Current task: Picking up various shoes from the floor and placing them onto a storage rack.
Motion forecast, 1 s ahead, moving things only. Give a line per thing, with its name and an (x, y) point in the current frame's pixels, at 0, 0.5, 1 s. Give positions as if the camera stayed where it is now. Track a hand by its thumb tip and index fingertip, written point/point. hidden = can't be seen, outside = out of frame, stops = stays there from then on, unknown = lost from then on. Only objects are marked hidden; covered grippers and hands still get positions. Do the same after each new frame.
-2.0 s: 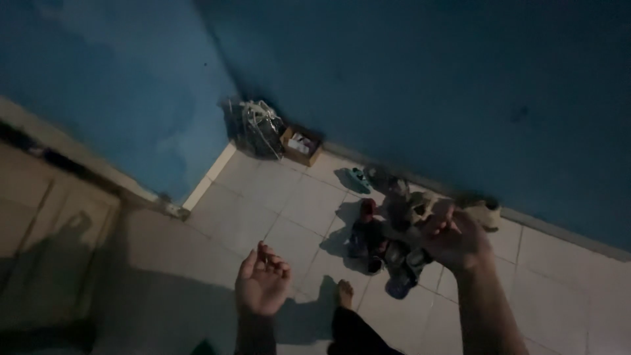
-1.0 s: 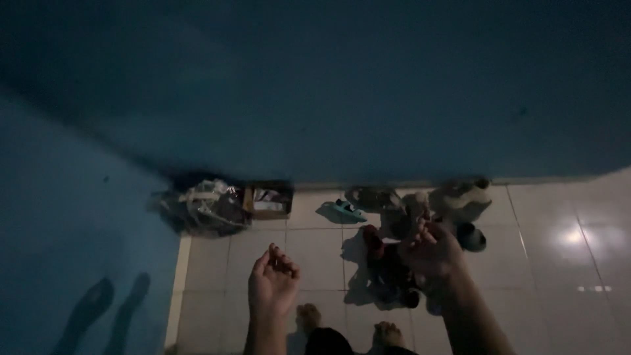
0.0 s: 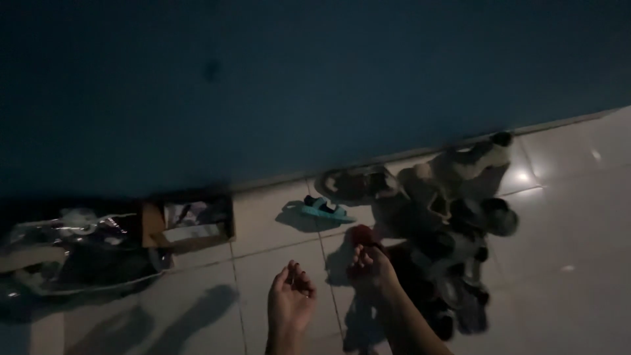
left hand: (286, 268)/(293, 265) (275, 240)/(285, 237) (272, 236)/(285, 235)
right hand: (373, 245)/(360, 246) (362, 232)/(353, 232) (356, 224)/(349, 232)

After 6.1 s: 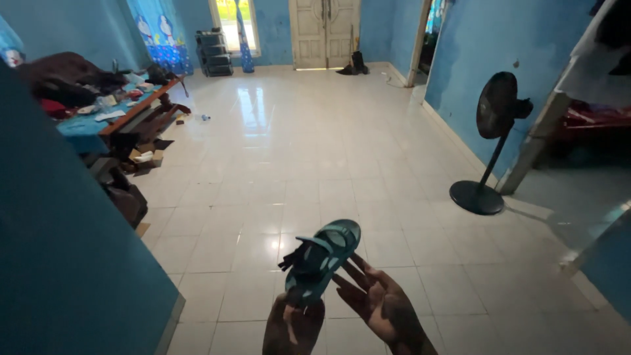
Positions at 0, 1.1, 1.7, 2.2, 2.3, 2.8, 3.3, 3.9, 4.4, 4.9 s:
teal sandal with black straps: (322, 260) (328, 145) (332, 119) (328, 100) (326, 97) (329, 81) (328, 75) (324, 67) (324, 61) (322, 54)
left hand: (283, 316)/(301, 309) (303, 150)/(310, 150) (309, 123)/(313, 124) (310, 107)/(311, 103) (309, 102)/(311, 99) (312, 86)/(315, 85) (312, 81)/(314, 81) (309, 71)/(312, 72) (311, 64)/(313, 65) (311, 57)/(312, 57)
right hand: (368, 267)/(350, 255) (356, 147)/(351, 143) (354, 117)/(353, 115) (347, 98)/(347, 97) (346, 95)/(345, 94) (347, 80)/(345, 79) (346, 74)/(343, 72) (341, 66)/(338, 65) (341, 59)/(337, 60) (338, 53)/(334, 54)

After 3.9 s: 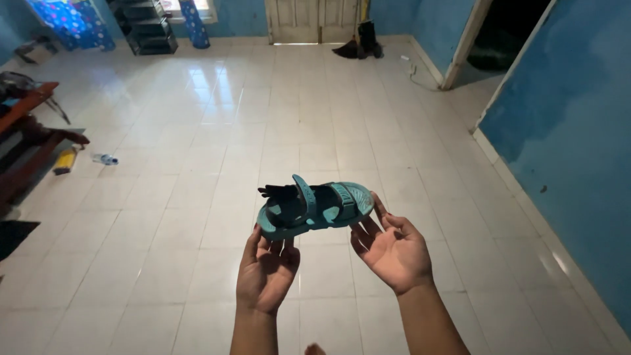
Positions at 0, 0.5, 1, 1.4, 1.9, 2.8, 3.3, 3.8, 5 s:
teal sandal with black straps: (314, 207) (315, 125) (308, 74) (292, 56) (260, 30) outside outside outside outside
left hand: (257, 228)/(269, 218) (272, 138)/(281, 134) (276, 87)/(280, 85) (262, 71)/(266, 70) (236, 42)/(240, 42) (223, 8)/(227, 8) (212, 2)/(215, 2) outside outside
right hand: (388, 216)/(372, 195) (373, 127)/(356, 119) (355, 74)/(342, 71) (332, 51)/(320, 51) (294, 25)/(285, 25) outside outside outside outside

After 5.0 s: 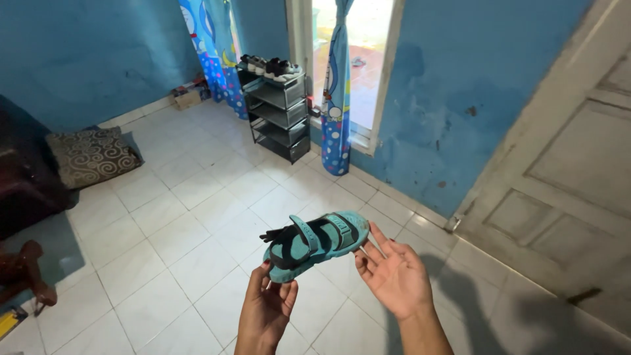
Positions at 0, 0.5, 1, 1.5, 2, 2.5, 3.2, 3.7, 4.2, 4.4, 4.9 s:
teal sandal with black straps: (315, 243) (299, 161) (284, 122) (269, 109) (241, 109) (236, 94) (256, 81) (277, 77) (283, 81) stops
left hand: (266, 263)/(274, 264) (265, 184)/(271, 187) (256, 141)/(261, 145) (243, 121)/(247, 123) (221, 114)/(222, 117) (216, 99)/(217, 104) (241, 96)/(239, 100) (263, 94)/(263, 97) (270, 97)/(272, 99) stops
right hand: (393, 242)/(369, 224) (354, 163)/(340, 156) (327, 124)/(318, 120) (301, 101)/(293, 99) (272, 91)/(262, 89) (262, 79)/(255, 79) (278, 80)/(275, 81) (299, 88)/(296, 90) (301, 95)/(300, 96) (301, 95)/(301, 96) (299, 101)/(299, 100)

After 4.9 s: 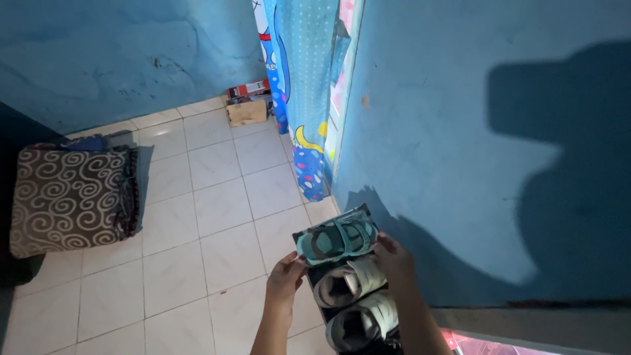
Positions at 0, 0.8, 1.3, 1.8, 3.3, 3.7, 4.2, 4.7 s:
teal sandal with black straps: (336, 241) (25, 179) (25, 179) (25, 179) (25, 179) (25, 179) (25, 179) hidden
left hand: (301, 259)/(300, 254) (297, 251)/(301, 243) (249, 266)/(249, 255) (139, 317)/(140, 299) outside outside outside unknown
right hand: (377, 244)/(379, 235) (418, 237)/(413, 230) (376, 228)/(374, 226) (280, 230)/(268, 228) (166, 294)/(153, 295) outside outside outside

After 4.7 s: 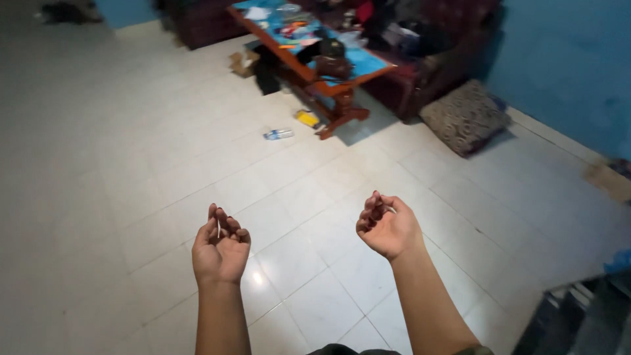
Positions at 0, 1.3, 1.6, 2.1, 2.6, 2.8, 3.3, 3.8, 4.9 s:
left hand: (213, 222)/(213, 208) outside outside outside outside outside outside outside outside
right hand: (381, 199)/(378, 196) (141, 212)/(121, 199) (125, 223)/(92, 209) (84, 232)/(64, 220) (41, 230)/(22, 224) (31, 223)/(14, 216) outside outside outside

